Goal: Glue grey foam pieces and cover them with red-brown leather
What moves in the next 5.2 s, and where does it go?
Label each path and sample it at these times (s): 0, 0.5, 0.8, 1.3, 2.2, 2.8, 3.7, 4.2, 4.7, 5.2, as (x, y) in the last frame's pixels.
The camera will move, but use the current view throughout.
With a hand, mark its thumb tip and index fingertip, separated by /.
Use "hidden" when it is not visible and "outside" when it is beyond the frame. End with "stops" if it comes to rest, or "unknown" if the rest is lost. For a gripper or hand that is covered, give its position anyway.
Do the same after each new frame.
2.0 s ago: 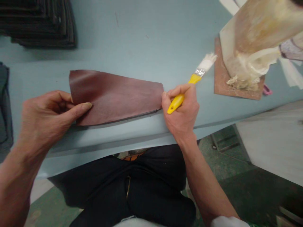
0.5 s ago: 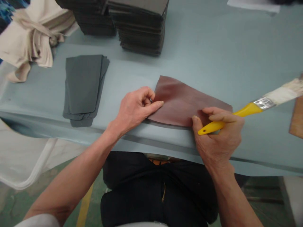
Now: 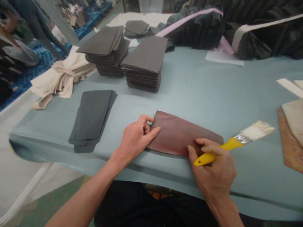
yellow-handled glue brush: (233, 144) (233, 143) (232, 142) (230, 141) (225, 140) (227, 140) (225, 140) (252, 148) (200, 126) (198, 122)
left hand: (157, 129)/(153, 124) (158, 124)/(154, 119) (163, 118)/(156, 112) (166, 109)/(160, 103) (173, 143)/(177, 120) (175, 130)/(178, 119) (188, 144)/(189, 124) (193, 152)/(191, 120) (168, 130)/(170, 115) (170, 132)/(170, 115)
right hand: (189, 145)/(200, 151) (189, 145)/(198, 152) (190, 143)/(199, 151) (190, 144)/(198, 147) (194, 143)/(199, 145) (192, 144)/(198, 145) (193, 143)/(197, 144) (208, 149)/(214, 152) (179, 135)/(178, 129) (181, 132)/(178, 122)

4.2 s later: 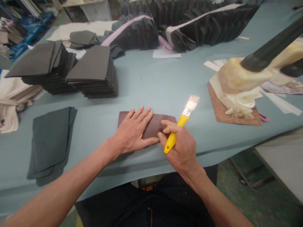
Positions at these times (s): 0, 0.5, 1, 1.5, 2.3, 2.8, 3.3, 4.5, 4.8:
yellow-handled glue brush: (183, 120) (151, 117) (155, 113) (168, 113) (186, 107) (168, 113) (196, 114) (159, 102) (142, 104)
left hand: (158, 139)/(151, 114) (134, 129)/(134, 115) (135, 129)/(134, 115) (138, 132)/(136, 115) (139, 130)/(135, 114) (141, 131)/(137, 115) (131, 130)/(127, 112) (113, 145)/(117, 136) (106, 144)/(109, 134)
right hand: (160, 133)/(163, 133) (138, 129)/(136, 125) (145, 126)/(140, 119) (158, 124)/(154, 117) (174, 119)/(171, 114) (156, 124)/(155, 118) (178, 122)/(180, 117) (143, 120)/(150, 113) (132, 120)/(137, 114)

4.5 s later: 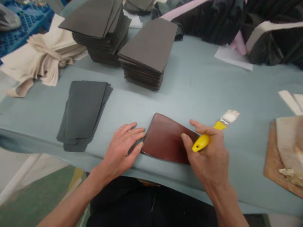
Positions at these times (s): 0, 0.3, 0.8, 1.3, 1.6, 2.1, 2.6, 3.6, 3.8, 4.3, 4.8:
yellow-handled glue brush: (218, 127) (191, 116) (188, 117) (186, 117) (185, 115) (189, 116) (199, 116) hidden hidden hidden (212, 122)
red-brown leather piece with grey foam backing: (174, 141) (174, 141) (174, 141) (174, 141) (171, 142) (174, 144) (178, 147) (185, 143) (190, 144) (194, 145) (189, 151)
left hand: (139, 143)/(145, 136) (134, 140)/(141, 133) (130, 154)/(134, 154) (135, 158)/(140, 150) (134, 142)/(139, 136) (143, 135)/(148, 128) (150, 131)/(155, 128) (162, 143)/(168, 142) (166, 148)/(174, 143) (172, 152)/(181, 145) (168, 154)/(176, 148)
right hand: (184, 135)/(195, 131) (168, 127)/(176, 122) (168, 127)/(175, 124) (167, 128)/(175, 126) (168, 128)/(175, 126) (170, 130)/(180, 128) (172, 132)/(184, 131) unknown

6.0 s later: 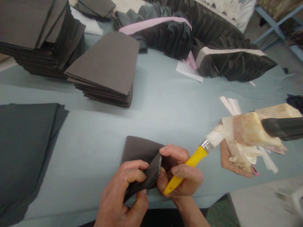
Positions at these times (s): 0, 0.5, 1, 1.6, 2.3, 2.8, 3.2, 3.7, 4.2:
yellow-handled glue brush: (198, 156) (196, 156) (194, 156) (198, 158) (197, 158) (199, 158) (196, 157) (200, 157) (184, 157)
left hand: (134, 181)/(142, 183) (133, 180)/(140, 180) (132, 176)/(137, 175) (133, 176)/(140, 174) (139, 174)/(150, 168) (140, 174)/(149, 168) (143, 176)/(147, 165) (149, 178)/(150, 164) (150, 177)/(152, 165)
right hand: (164, 167)/(172, 177) (161, 166)/(171, 177) (158, 165)/(167, 176) (158, 165)/(170, 177) (157, 166)/(169, 178) (158, 167)/(172, 177) (157, 165)/(171, 175) (159, 163)/(174, 171) (155, 172)/(171, 174)

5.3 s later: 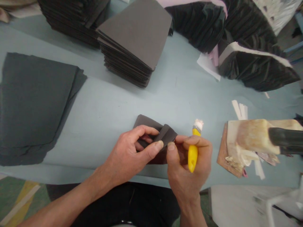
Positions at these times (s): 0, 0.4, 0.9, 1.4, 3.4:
red-brown leather piece with grey foam backing: (163, 145) (160, 148) (158, 149) (155, 142) outside
left hand: (161, 143)/(159, 137) (154, 133)/(157, 137) (156, 164)/(151, 134) (148, 138)/(144, 149) outside/(146, 2)
right hand: (170, 143)/(181, 144) (172, 142)/(182, 142) (170, 140)/(180, 141) (163, 137)/(174, 140) unknown

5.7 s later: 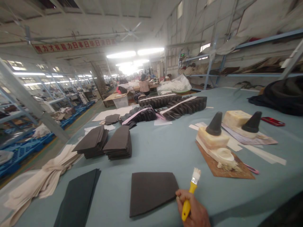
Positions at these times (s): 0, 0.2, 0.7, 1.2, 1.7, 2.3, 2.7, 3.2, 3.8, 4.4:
yellow-handled glue brush: (192, 189) (193, 189) (196, 193) (201, 182) (185, 176) (177, 180) (146, 174) (150, 173) (148, 171) (145, 170)
right hand: (181, 199)/(181, 201) (183, 199)/(182, 202) (181, 200)/(184, 204) (181, 190)/(187, 191) (170, 188)/(175, 186) (168, 189)/(177, 189) (149, 168)/(146, 169) (150, 164)/(151, 171) (145, 163)/(151, 170) (143, 162)/(147, 170)

